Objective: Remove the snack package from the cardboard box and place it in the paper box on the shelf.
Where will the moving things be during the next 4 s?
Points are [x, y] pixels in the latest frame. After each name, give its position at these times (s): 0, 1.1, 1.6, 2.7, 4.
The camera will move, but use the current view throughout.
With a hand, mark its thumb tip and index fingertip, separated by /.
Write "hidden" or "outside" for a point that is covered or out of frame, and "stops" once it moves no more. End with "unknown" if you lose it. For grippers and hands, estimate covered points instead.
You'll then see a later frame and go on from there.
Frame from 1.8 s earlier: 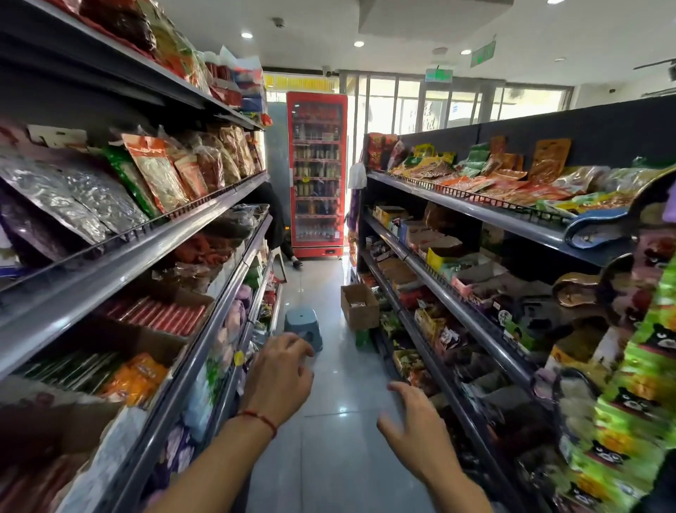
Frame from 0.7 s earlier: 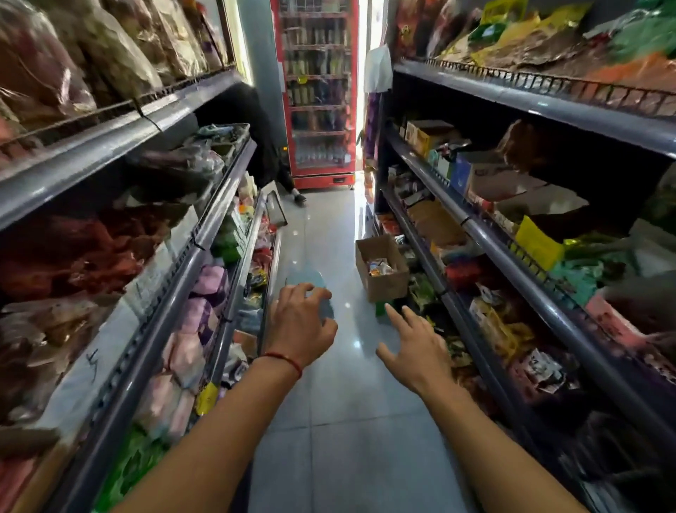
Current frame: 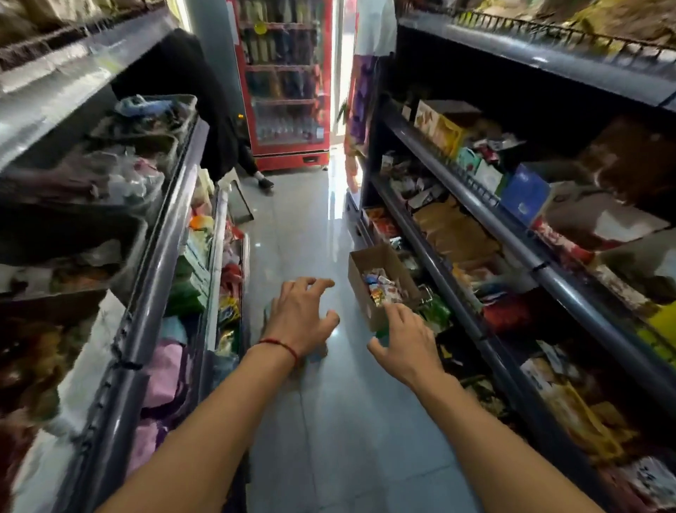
left hand: [335, 312]/[331, 283] [379, 207]/[391, 195] [400, 212]/[415, 207] [393, 262]/[407, 259] [391, 271]/[401, 270]
right hand: [369, 339]/[384, 301] [388, 236]/[413, 231] [402, 241]/[427, 240] [392, 282]/[403, 280] [386, 287]/[404, 279]

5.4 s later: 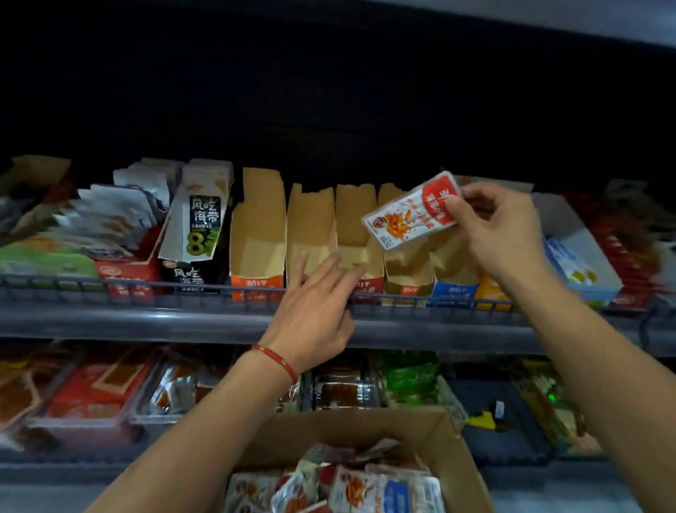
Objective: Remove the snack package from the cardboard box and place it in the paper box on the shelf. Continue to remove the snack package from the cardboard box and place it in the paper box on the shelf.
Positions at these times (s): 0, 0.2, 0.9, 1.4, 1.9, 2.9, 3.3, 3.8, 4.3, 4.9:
red and white snack packet: [412, 212] [381, 200] [353, 218] [354, 216] [351, 219] stops
blue and white snack packet: [372, 494] [372, 494] [372, 494] [372, 494] [372, 494] [372, 494] [371, 495] [406, 433] [509, 236] [441, 226]
left hand: [348, 314]/[362, 266] [346, 311]/[363, 276] [350, 310]/[365, 280] [352, 307]/[365, 277] [354, 307]/[366, 275] [348, 471]/[357, 464] [355, 495]/[360, 440] [404, 444]/[400, 436] [431, 320]/[444, 281] [440, 315]/[459, 274]
right hand: [449, 197]/[447, 195] [406, 179]/[408, 172] [361, 191]/[359, 193] [362, 184]/[361, 185] [359, 185]/[359, 183] [397, 493]/[396, 479] [391, 483]/[374, 467] [432, 402]/[429, 401] [546, 208]/[541, 205] [450, 200]/[444, 190]

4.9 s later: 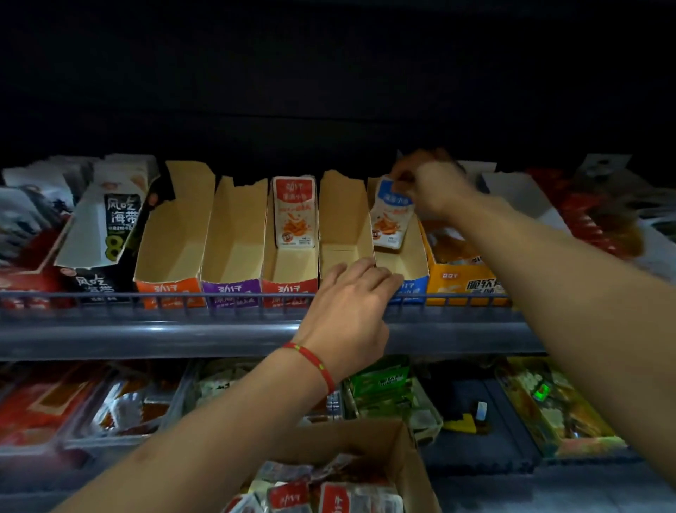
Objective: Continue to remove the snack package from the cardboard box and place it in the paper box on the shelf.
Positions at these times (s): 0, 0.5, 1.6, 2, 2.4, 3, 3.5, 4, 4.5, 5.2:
red and white snack packet: hidden hidden hidden [290, 483] [299, 440] [327, 204] [295, 209] [298, 217] [296, 213] [293, 214]
left hand: [380, 314]/[402, 267] [384, 321]/[401, 273] outside outside/[262, 484] [275, 473]/[275, 455] [254, 326]/[263, 277] [268, 346]/[280, 281] [272, 341]/[281, 281] [272, 352]/[282, 289] outside
right hand: [397, 185]/[393, 174] [389, 186]/[386, 173] outside/[347, 478] [318, 495]/[315, 494] [307, 419]/[307, 410] [358, 156]/[357, 157] [300, 174]/[296, 164] [298, 185]/[293, 184] [297, 176]/[295, 162] outside

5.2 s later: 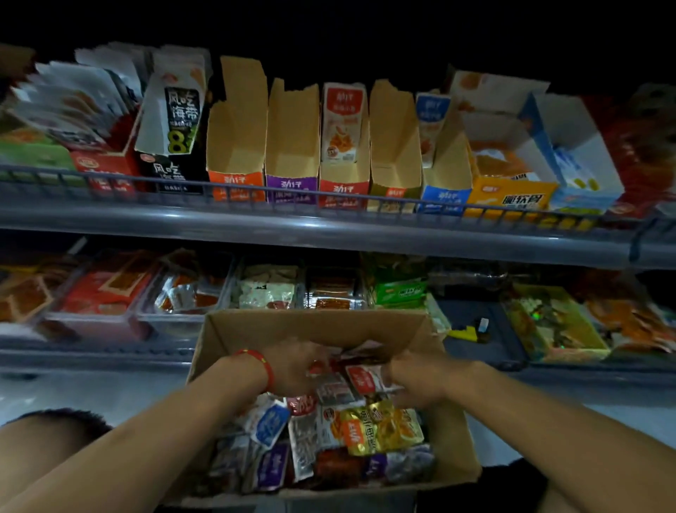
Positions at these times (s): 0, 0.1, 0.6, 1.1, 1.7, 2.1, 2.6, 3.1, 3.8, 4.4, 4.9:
gold snack packet: [381, 427] [380, 427] [367, 372] [352, 285] [407, 197] [420, 86] [389, 124] [393, 118] [388, 124] [380, 126] [380, 126]
left hand: [330, 385]/[329, 372] [311, 402]/[320, 387] [342, 346]/[344, 317] [333, 262]/[336, 261] [358, 214]/[359, 180] [366, 240]/[389, 180] [366, 238]/[391, 185] [367, 236]/[390, 182] [368, 235]/[393, 186] [324, 274]/[337, 271] [306, 380]/[321, 362]
right hand: [391, 400]/[393, 385] [391, 413]/[389, 387] [377, 370]/[382, 374] [368, 305]/[361, 293] [440, 157]/[434, 146] [459, 38]/[457, 34] [410, 94]/[403, 83] [419, 89]/[411, 77] [410, 90]/[405, 79] [409, 176]/[397, 167] [361, 401]/[373, 387]

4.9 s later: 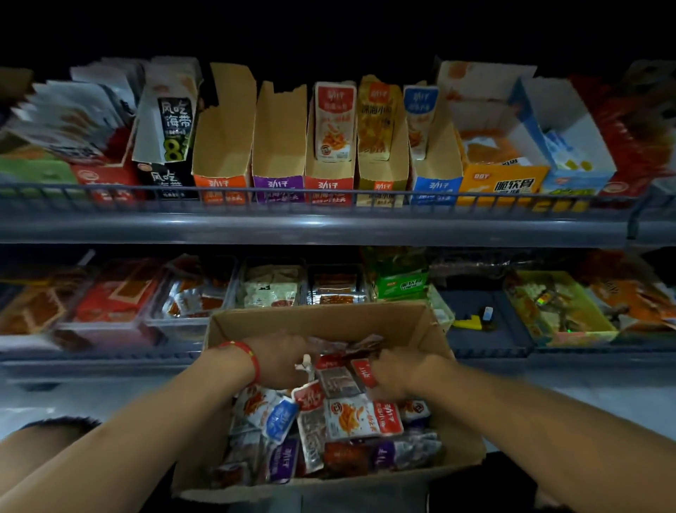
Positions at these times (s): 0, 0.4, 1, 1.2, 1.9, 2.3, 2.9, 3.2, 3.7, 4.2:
red and white snack packet: [367, 372] [354, 332] [343, 252] [345, 254] [344, 91] [337, 129] [338, 125] [335, 123] stops
left hand: [311, 374]/[325, 357] [339, 343]/[336, 317] [315, 260]/[312, 243] [313, 255]/[325, 252] [311, 233]/[328, 185] [316, 231]/[334, 191] [321, 235]/[335, 192] [321, 236]/[336, 193] [302, 276]/[315, 258] [301, 377]/[306, 349]
right hand: [367, 393]/[379, 379] [361, 318]/[356, 320] [395, 236]/[377, 215] [388, 242]/[377, 230] [345, 48]/[344, 41] [324, 96]/[321, 92] [330, 87]/[332, 83] [325, 81]/[327, 77] [363, 231]/[353, 227] [356, 391]/[352, 376]

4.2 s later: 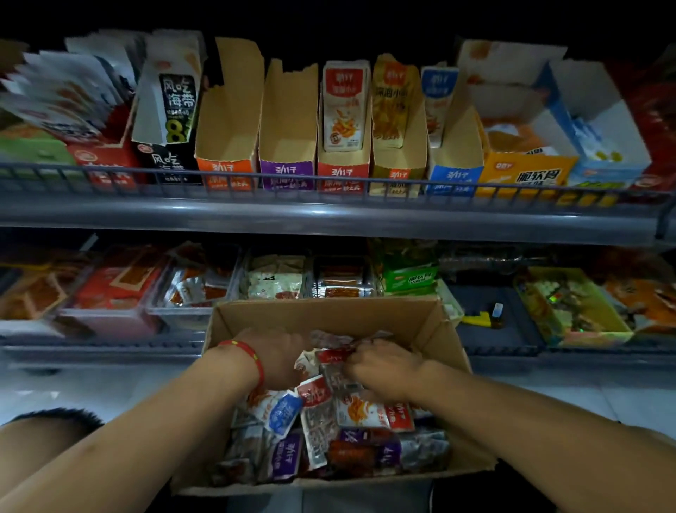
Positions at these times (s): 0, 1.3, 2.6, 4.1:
red and white snack packet: [337, 370] [328, 257] [352, 112] [338, 108]
left hand: [306, 373]/[311, 343] [308, 226]/[311, 209] [268, 213]/[272, 174] [279, 333]/[296, 319]
right hand: [361, 388]/[357, 372] [334, 223]/[331, 217] [354, 77]/[354, 60] [329, 343]/[324, 336]

